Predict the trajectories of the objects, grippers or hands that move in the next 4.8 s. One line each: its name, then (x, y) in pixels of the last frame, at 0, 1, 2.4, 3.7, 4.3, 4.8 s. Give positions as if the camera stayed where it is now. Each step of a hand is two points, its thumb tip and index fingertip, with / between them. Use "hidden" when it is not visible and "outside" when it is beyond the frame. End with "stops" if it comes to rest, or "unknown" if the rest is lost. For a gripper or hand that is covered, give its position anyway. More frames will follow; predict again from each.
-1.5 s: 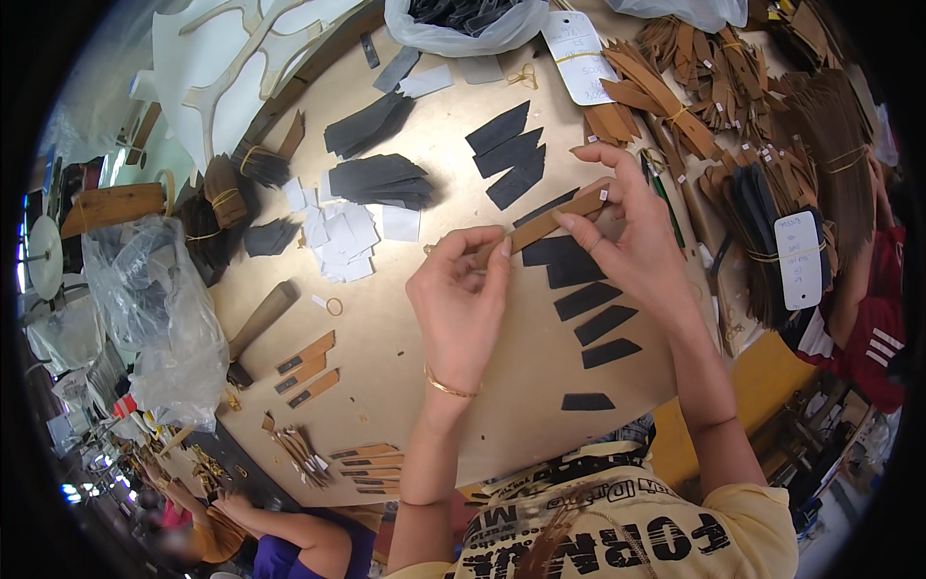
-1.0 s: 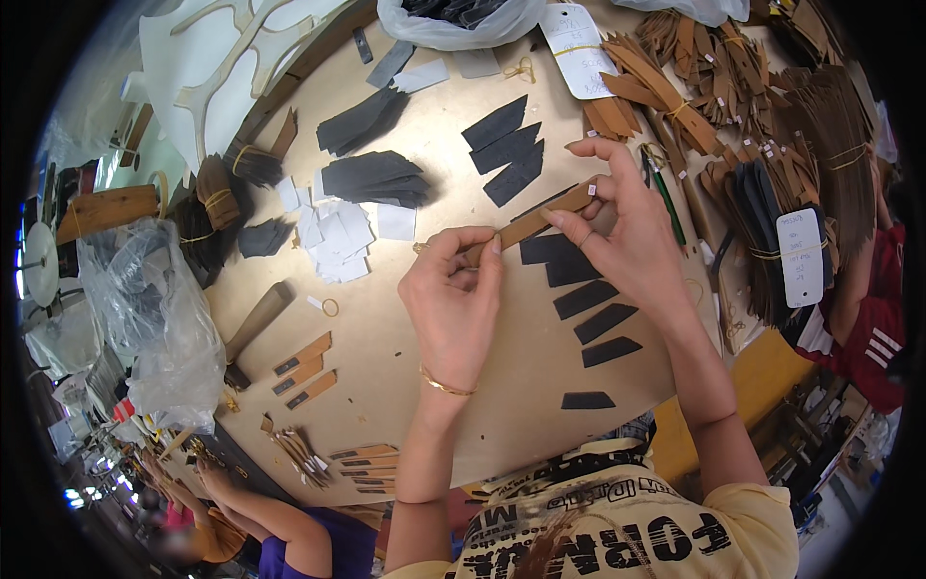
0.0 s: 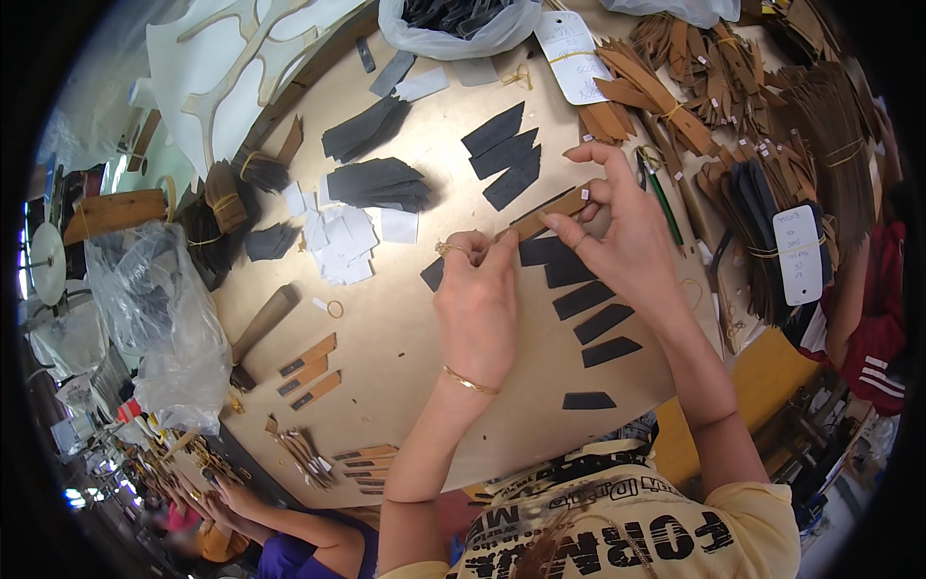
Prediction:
brown leather strip: (527, 227) (529, 225) (540, 209) (547, 203) (539, 205) (526, 218)
left hand: (503, 259)/(510, 233) (504, 273)/(505, 233) (519, 240)/(508, 228) (353, 223)/(337, 204) (506, 209)/(494, 211) (504, 201)/(492, 197)
right hand: (555, 222)/(575, 157) (584, 205)/(600, 161) (544, 202)/(545, 189) (554, 192)/(556, 179) (545, 197)/(549, 186) (543, 243)/(530, 196)

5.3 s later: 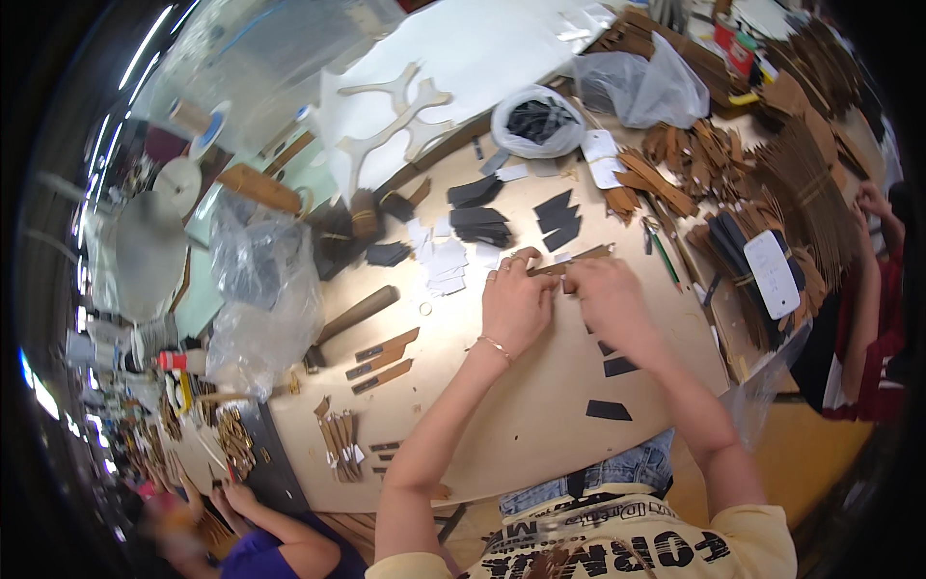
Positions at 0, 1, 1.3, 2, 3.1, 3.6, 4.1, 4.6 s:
brown leather strip: (561, 266) (339, 431) hidden hidden hidden hidden hidden hidden
brown leather strip: hidden hidden (352, 425) (394, 422) (546, 369) (570, 365) (596, 415) (581, 311)
white paper square: (561, 261) (334, 440) hidden hidden hidden hidden hidden hidden
left hand: (549, 286)/(555, 282) (344, 432)/(332, 424) (353, 427)/(338, 416) (387, 430)/(387, 419) (535, 371)/(540, 367) (545, 380)/(564, 367) (585, 418)/(589, 410) (564, 313)/(559, 307)
right hand: (583, 286)/(576, 277) (591, 299)/(593, 285) (621, 297)/(623, 284) (648, 313)/(651, 296) (575, 261)/(582, 255) (593, 297)/(573, 298) (624, 408)/(624, 400) (608, 307)/(610, 294)

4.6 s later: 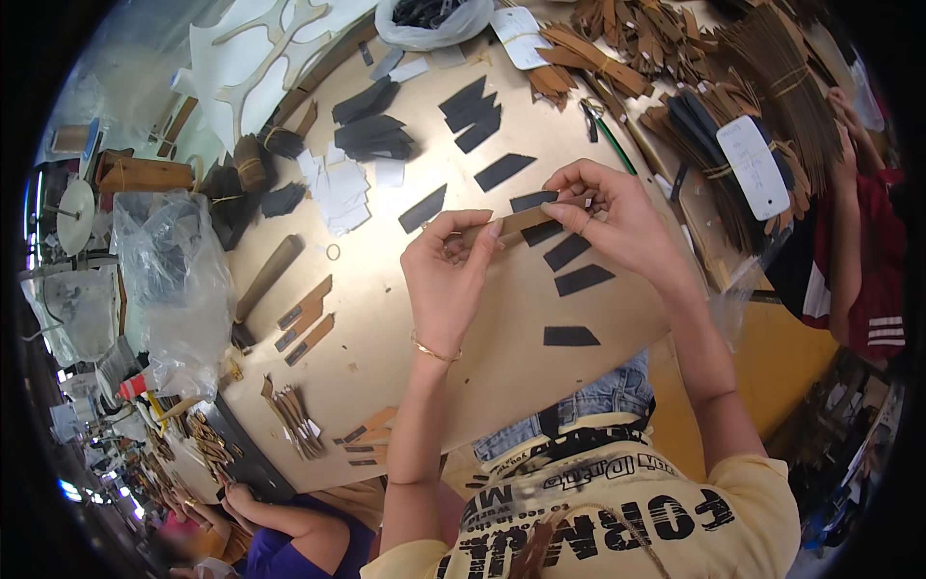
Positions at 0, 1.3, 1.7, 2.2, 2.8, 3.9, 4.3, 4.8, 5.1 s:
brown leather strip: (518, 221) (473, 154) (473, 154) (475, 152) (476, 150) (475, 152) (474, 154) (474, 150) (459, 215)
black angled piece: (479, 130) (479, 130) (479, 130) (479, 130) (479, 130) (479, 130) (479, 130) (475, 165) (472, 194)
left hand: (496, 227)/(489, 220) (456, 170)/(450, 172) (458, 168)/(450, 173) (457, 164)/(449, 169) (459, 167)/(451, 165) (466, 211)/(457, 162) (466, 213)/(458, 164) (468, 180)/(460, 156) (435, 282)/(430, 256)
right hand: (551, 212)/(551, 196) (497, 134)/(492, 99) (497, 132)/(493, 98) (496, 130)/(495, 97) (496, 134)/(496, 98) (516, 122)/(512, 82) (515, 122)/(515, 83) (522, 122)/(513, 115) (506, 192)/(520, 149)

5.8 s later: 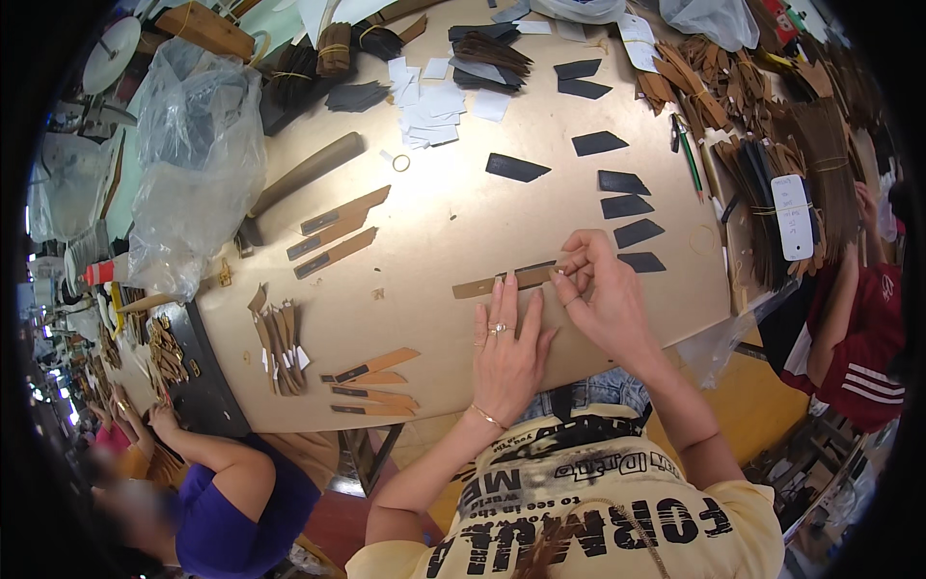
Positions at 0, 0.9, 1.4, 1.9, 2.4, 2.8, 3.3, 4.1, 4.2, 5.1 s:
brown leather strip: (506, 281) (507, 282) (514, 283) (517, 257) (527, 249) (529, 255) (528, 255) (533, 248) (533, 249) (517, 265)
tan leather strip with black tab: (373, 365) (373, 365) (373, 365) (373, 365) (373, 365) (373, 365) (373, 365) (369, 367) (373, 363) (425, 361)
black angled piece: (527, 268) (528, 269) (528, 267) (518, 243) (537, 228) (534, 232) (531, 236) hidden hidden (529, 243)
left hand: (549, 330)/(535, 285) (544, 326)/(537, 288) (516, 321)/(493, 283) (498, 301)/(488, 294) (505, 289)/(490, 275) (515, 274)/(507, 268) (509, 276)/(500, 272) (364, 381)/(350, 361) (356, 386)/(343, 368) (414, 368)/(415, 382)
right hand: (561, 276)/(568, 246) (562, 274)/(579, 247) (566, 289)/(548, 269) (512, 310)/(513, 277) (521, 263)/(523, 246) (534, 243)/(525, 231) (526, 289)/(525, 255) (539, 259)/(542, 249) (537, 260)/(541, 249) (536, 298)/(532, 268)

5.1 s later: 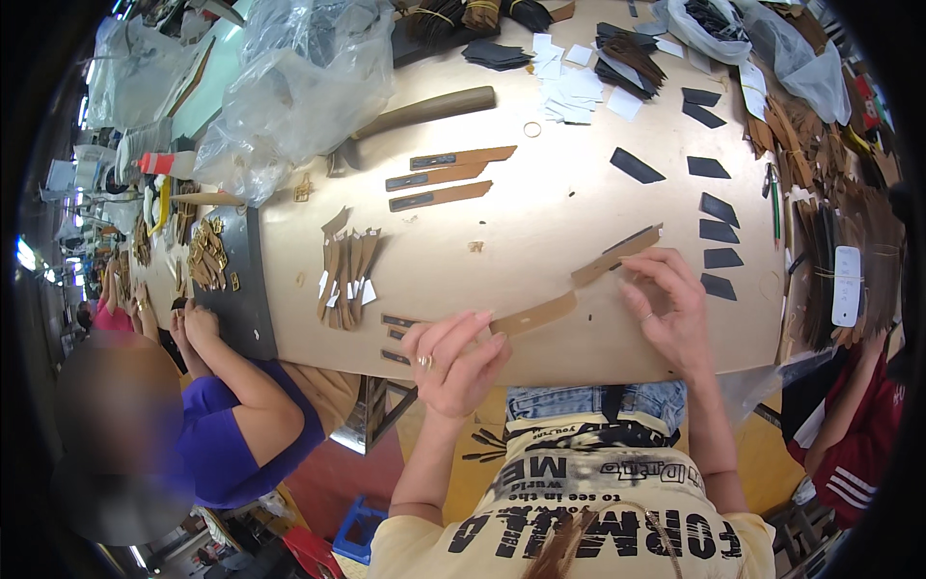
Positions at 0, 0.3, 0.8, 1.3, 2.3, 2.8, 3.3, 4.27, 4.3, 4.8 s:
tan leather strip with black tab: (518, 321) (483, 256) (463, 277) stops
left hand: (491, 329)/(496, 342) (426, 300)/(421, 286) (551, 284)/(547, 260) (610, 277)/(607, 254) (598, 266)/(590, 262) (597, 204)/(584, 185) (626, 119)/(607, 113) (567, 279)/(587, 262) (569, 278)/(588, 260) (562, 273)/(582, 264)
right hand: (624, 292)/(627, 263) (634, 281)/(640, 248) (623, 280)/(621, 254) (620, 270)/(625, 255) (627, 263)/(627, 259) (628, 256)/(633, 257) (625, 252)/(628, 252) (629, 247)/(633, 251) (629, 247)/(633, 251) (612, 290)/(606, 260)

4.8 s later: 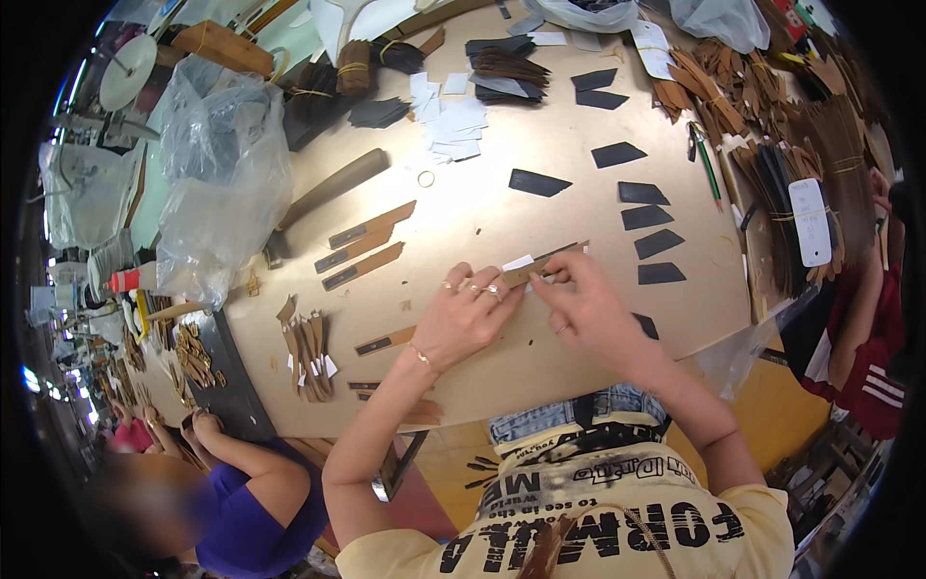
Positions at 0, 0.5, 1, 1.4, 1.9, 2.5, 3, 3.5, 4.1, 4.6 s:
brown leather strip: (527, 272) (535, 268) (540, 267) (553, 278) (546, 276) (528, 287) (532, 285) (528, 286) (542, 277) (534, 277)
white paper square: (519, 266) (527, 268) (523, 265) (535, 302) (537, 289) (515, 281) (515, 281) (514, 282) (525, 282) (533, 281)
left hand: (498, 303)/(514, 289) (503, 313)/(527, 280) (521, 290)/(532, 263) (560, 254)/(559, 252) (530, 290)/(541, 255) (553, 327)/(555, 283) (552, 326)/(555, 281) (555, 322)/(557, 272) (554, 300)/(553, 265) (462, 327)/(451, 299)
right hand: (550, 308)/(535, 280) (597, 288)/(587, 259) (585, 258)/(592, 246) (582, 270)/(587, 256) (584, 267)/(585, 227) (562, 301)/(552, 272) (586, 265)/(596, 229) (582, 280)/(571, 260) (606, 280)/(584, 255) (582, 297)/(546, 269)

